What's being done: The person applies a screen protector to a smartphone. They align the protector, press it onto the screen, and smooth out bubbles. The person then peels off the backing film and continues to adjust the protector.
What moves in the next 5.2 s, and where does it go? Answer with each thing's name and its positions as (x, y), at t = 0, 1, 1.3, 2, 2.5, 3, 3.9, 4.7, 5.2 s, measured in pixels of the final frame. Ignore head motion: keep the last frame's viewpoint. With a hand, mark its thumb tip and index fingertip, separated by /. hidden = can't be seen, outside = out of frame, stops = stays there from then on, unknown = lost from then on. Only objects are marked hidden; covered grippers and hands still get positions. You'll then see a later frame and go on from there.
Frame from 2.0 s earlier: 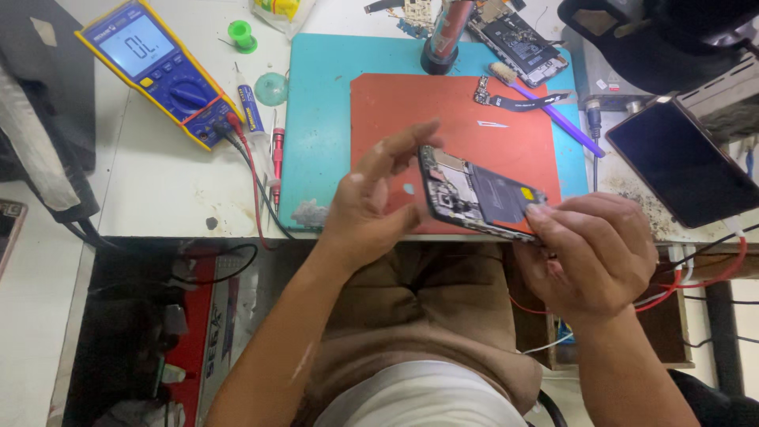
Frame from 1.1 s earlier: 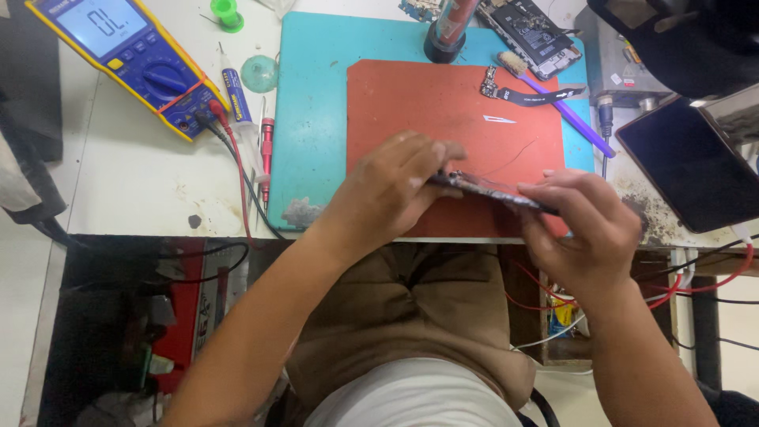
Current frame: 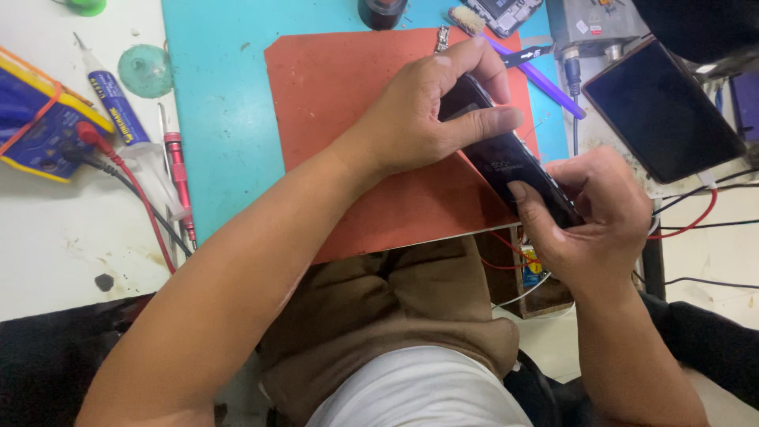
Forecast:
black smartphone with open back: (508, 160) (507, 166) (503, 169) (494, 157) (498, 141) (532, 130) (530, 136) (523, 128) (522, 130)
clear screen film with NIVO label: (504, 161) (505, 168) (500, 171) (494, 157) (497, 145) (544, 156) (540, 161) (525, 158) (507, 156)
left hand: (518, 123)/(493, 106) (521, 137)/(478, 111) (521, 140)/(481, 112) (475, 53)/(503, 56) (482, 88)/(472, 69) (498, 241)/(516, 220) (503, 255)/(504, 235) (515, 152)/(514, 116) (512, 141)/(476, 12)
right hand: (517, 183)/(542, 181) (535, 154)/(545, 177) (543, 153)/(538, 175) (525, 183)/(523, 165) (512, 175)/(523, 160) (544, 164)/(547, 152) (535, 172)/(543, 156) (531, 165)/(581, 112) (518, 183)/(562, 170)

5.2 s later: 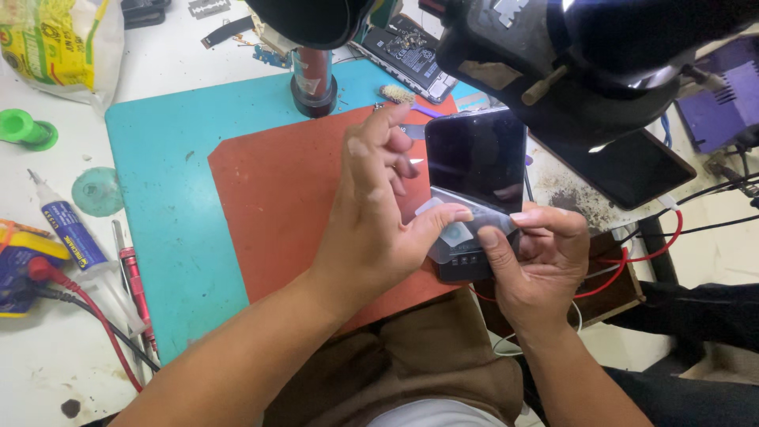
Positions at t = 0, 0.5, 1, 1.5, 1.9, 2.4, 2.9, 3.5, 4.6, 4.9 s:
black smartphone with open back: (477, 196) (481, 198) (479, 194) (496, 209) (493, 211) (493, 212) (492, 210) (471, 220) (509, 209) (504, 197)
clear screen film with NIVO label: (467, 222) (472, 227) (469, 231) (485, 243) (482, 248) (484, 247) (481, 243) (459, 252) (494, 239) (490, 225)
left hand: (467, 212)/(406, 110) (467, 218)/(431, 110) (473, 212)/(449, 107) (477, 220)/(458, 117) (478, 218)/(464, 120) (477, 216)/(461, 121) (477, 210)/(468, 119) (450, 218)/(455, 124) (490, 209)/(487, 109) (480, 191)/(472, 109)
right hand: (487, 237)/(526, 223) (490, 235)/(559, 191) (485, 247)/(558, 165) (498, 262)/(569, 171) (497, 264)/(567, 171) (517, 249)/(566, 169) (500, 257)/(566, 173) (490, 264)/(552, 186) (514, 240)/(587, 162) (517, 226)/(566, 155)

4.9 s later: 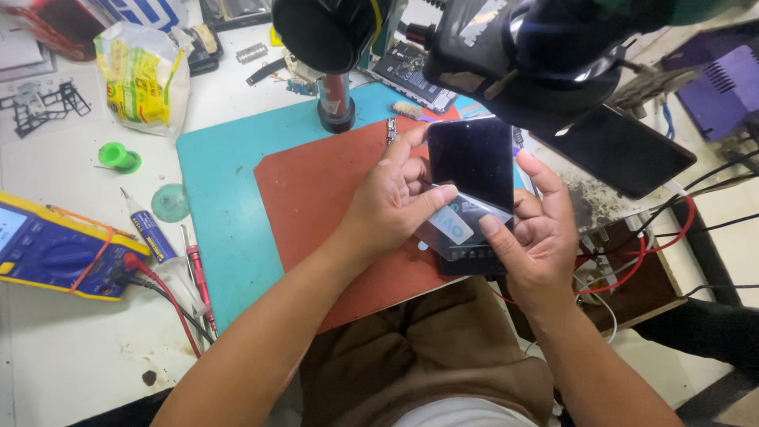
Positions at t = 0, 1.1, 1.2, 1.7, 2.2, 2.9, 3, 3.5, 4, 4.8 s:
black smartphone with open back: (472, 197) (468, 190) (467, 191) (469, 192) (468, 200) (469, 205) (467, 206) (458, 221) stops
clear screen film with NIVO label: (463, 222) (453, 218) (452, 218) (454, 223) (455, 230) (455, 236) (452, 238) (438, 249) (437, 243) (431, 237)
left hand: (449, 193)/(439, 126) (435, 189)/(433, 133) (437, 189)/(433, 134) (438, 193)/(431, 131) (442, 204)/(432, 130) (444, 209)/(438, 134) (443, 209)/(440, 134) (447, 234)/(447, 202) (441, 225)/(433, 212) (439, 219)/(427, 203)
right hand: (485, 221)/(523, 157) (486, 223)/(494, 211) (485, 225)/(492, 212) (486, 225)/(493, 215) (493, 228)/(495, 218) (489, 233)/(495, 225) (488, 231)/(495, 220) (496, 234)/(489, 213) (483, 212)/(493, 224) (476, 204)/(489, 217)

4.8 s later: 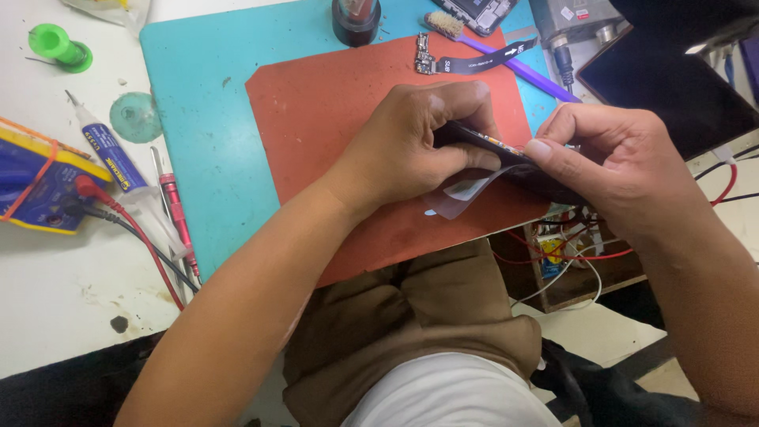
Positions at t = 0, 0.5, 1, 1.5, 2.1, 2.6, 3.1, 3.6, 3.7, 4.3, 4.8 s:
black smartphone with open back: (512, 163) (521, 161) (512, 120) (508, 123) stops
clear screen film with NIVO label: (474, 185) (492, 168) (517, 162) (510, 170) stops
left hand: (491, 164)/(480, 142) (494, 159)/(479, 126) (500, 176)/outside (496, 178)/outside (492, 180)/(453, 4) (492, 181)/(459, 17) (492, 175)/(461, 16) (490, 176)/(459, 17) (487, 176)/(456, 19) (493, 176)/(456, 24) (499, 173)/(458, 19)
right hand: (536, 149)/(547, 167) (538, 185)/(544, 155) (540, 156)/(544, 142) (532, 161)/(536, 143) (529, 163)/(534, 156) (528, 164)/(536, 156) (526, 163)/(531, 151) (525, 163)/(531, 150) (525, 163)/(531, 150) (528, 161)/(533, 148) (531, 158)/(533, 145)

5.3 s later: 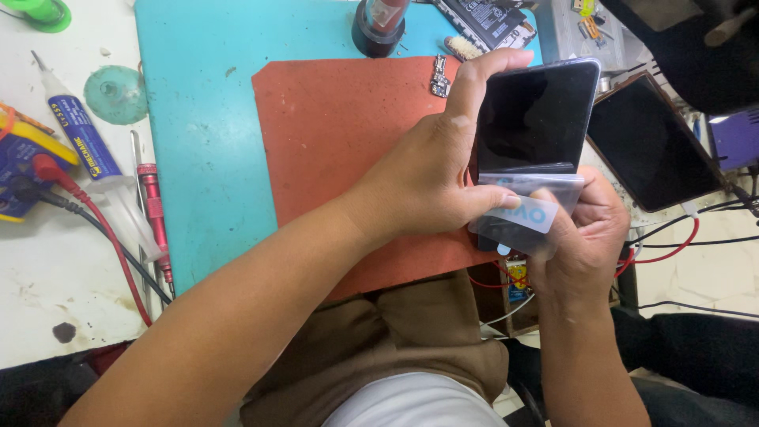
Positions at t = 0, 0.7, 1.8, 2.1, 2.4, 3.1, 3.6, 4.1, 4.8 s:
left hand: (512, 204)/(507, 61) (515, 205)/(511, 59) (514, 205)/(511, 57) (515, 206)/(514, 53) (514, 206)/(520, 54) (528, 205)/(563, 63) (521, 206)/(541, 65) (522, 204)/(538, 54) (518, 207)/(529, 53)

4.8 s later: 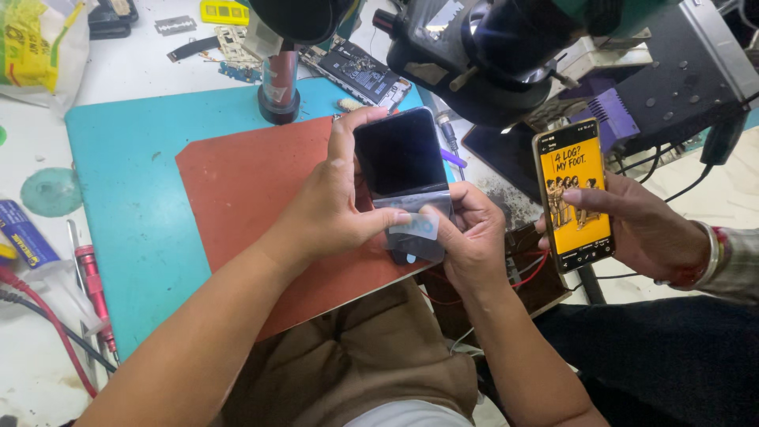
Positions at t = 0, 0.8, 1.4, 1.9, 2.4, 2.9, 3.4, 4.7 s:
black smartphone with open back: (406, 186) (407, 184) (409, 185) (407, 188) (406, 186) (409, 184) (407, 185) (443, 228)
clear screen film with NIVO label: (415, 218) (415, 217) (416, 218) (416, 220) (413, 220) (414, 217) (412, 217) (431, 240)
left hand: (409, 219)/(377, 107) (407, 220)/(379, 112) (409, 218)/(382, 111) (410, 219)/(381, 110) (404, 219)/(371, 110) (406, 222)/(376, 116) (404, 218)/(374, 109) (325, 91)/(370, 109)
right hand: (430, 212)/(431, 199) (430, 211)/(432, 201) (430, 213)/(431, 200) (430, 211)/(431, 198) (427, 212)/(430, 203) (430, 210)/(432, 199) (427, 208)/(430, 196) (467, 243)/(490, 228)

